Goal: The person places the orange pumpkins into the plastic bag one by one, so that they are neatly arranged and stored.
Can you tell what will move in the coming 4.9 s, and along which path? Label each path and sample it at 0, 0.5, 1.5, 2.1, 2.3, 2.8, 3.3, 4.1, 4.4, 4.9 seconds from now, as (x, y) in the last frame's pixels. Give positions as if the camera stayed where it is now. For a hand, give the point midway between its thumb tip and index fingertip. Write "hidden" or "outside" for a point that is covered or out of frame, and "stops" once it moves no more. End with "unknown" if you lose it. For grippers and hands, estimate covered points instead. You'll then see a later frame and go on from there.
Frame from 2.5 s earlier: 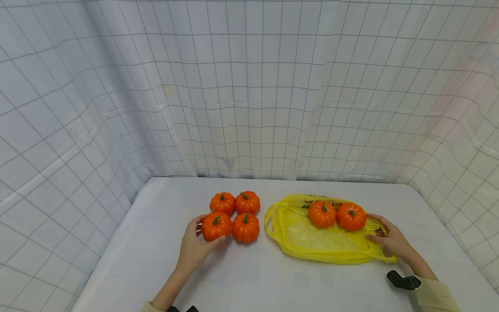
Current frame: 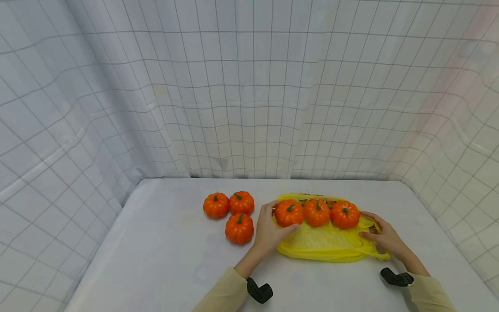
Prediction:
left hand: (281, 213) (283, 209) (282, 209) (282, 210) (282, 209) (282, 209) (282, 207) (271, 209) (257, 209) (239, 215)

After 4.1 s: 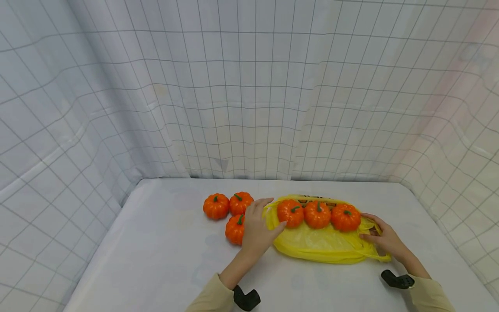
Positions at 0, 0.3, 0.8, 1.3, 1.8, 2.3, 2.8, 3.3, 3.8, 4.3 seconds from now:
left hand: (271, 211) (258, 211) (239, 216) (226, 220) (213, 213) (206, 206) (207, 203) (209, 204) (208, 203) (207, 199)

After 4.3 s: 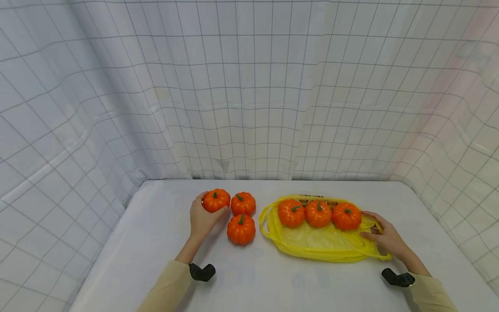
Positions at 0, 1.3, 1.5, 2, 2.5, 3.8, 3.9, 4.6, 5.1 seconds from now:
small orange pumpkin: (216, 201) (258, 198) (269, 202) (298, 210) (322, 219) (348, 237) stops
left hand: (209, 199) (251, 195) (262, 199) (291, 207) (316, 217) (341, 236) stops

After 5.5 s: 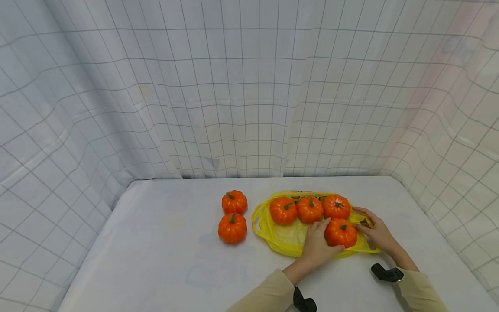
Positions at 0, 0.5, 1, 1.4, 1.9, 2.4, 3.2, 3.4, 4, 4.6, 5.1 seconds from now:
left hand: (329, 232) (325, 227) (310, 219) (290, 210) (264, 210) (241, 211) (226, 219) (226, 220) (226, 223) stops

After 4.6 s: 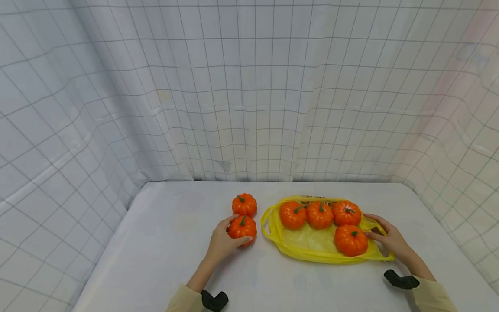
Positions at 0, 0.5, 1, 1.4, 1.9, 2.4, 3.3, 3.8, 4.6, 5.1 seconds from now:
small orange pumpkin: (242, 231) (242, 230) (248, 226) (260, 225) (281, 225) (305, 230) (324, 235) (324, 237) stops
left hand: (236, 226) (236, 227) (242, 224) (254, 223) (277, 223) (300, 228) (318, 233) (318, 235) stops

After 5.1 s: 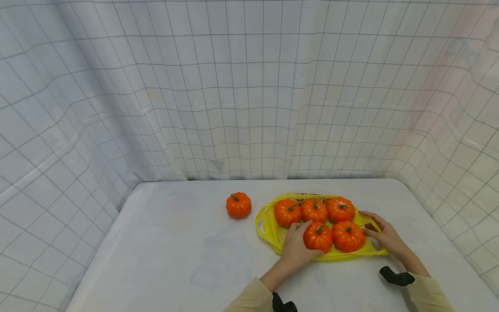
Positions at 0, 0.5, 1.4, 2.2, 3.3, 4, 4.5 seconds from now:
left hand: (310, 236) (309, 236) (306, 233) (282, 226) (244, 210) (232, 204) (231, 203)

